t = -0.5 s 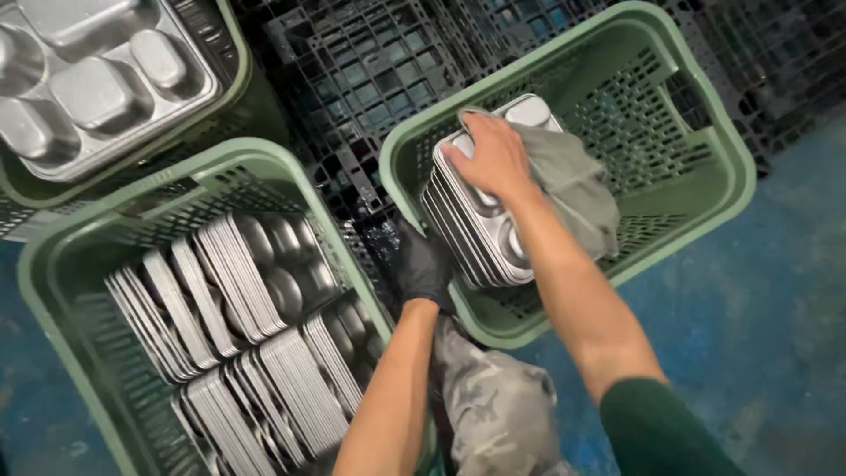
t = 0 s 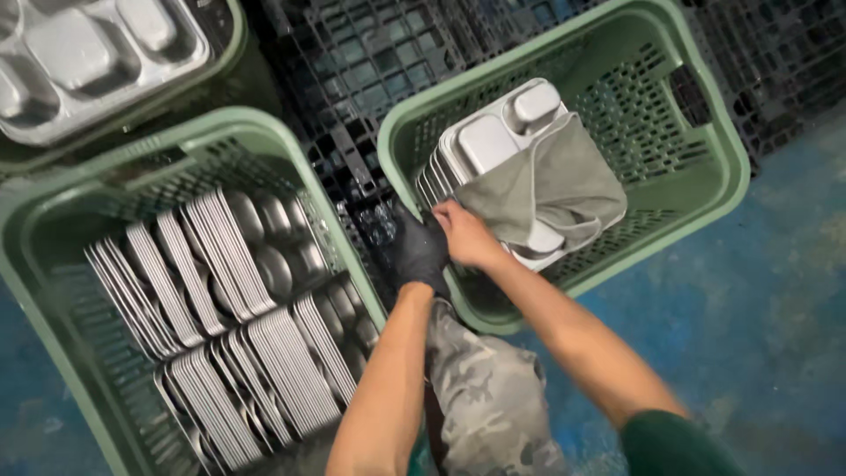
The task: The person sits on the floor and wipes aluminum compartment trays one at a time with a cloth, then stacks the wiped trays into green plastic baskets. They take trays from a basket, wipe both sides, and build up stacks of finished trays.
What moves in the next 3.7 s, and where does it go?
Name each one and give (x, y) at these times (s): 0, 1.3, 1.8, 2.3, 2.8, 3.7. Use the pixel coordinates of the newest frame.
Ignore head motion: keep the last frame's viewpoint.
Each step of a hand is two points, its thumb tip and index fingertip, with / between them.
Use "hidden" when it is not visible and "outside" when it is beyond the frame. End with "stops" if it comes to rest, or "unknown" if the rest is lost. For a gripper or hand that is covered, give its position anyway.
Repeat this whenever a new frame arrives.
grey-green wiping cloth: (549, 188) (633, 139) (597, 189) (608, 207) (582, 251) (571, 294)
stack of upside-down aluminum compartment trays: (509, 172) (604, 143) (602, 157) stops
green plastic basket: (562, 165) (564, 171) (551, 165) (548, 166) (528, 203) (529, 223)
left hand: (432, 216)/(400, 201) (423, 221)/(391, 210) (442, 238)/(413, 225) (468, 282)/(456, 267) (449, 325)/(434, 309) (442, 346)/(421, 345)
right hand: (437, 210)/(436, 205) (503, 160)/(512, 147) (583, 237)/(585, 232) (566, 262)/(568, 277) (538, 323)/(544, 319) (595, 289)/(600, 308)

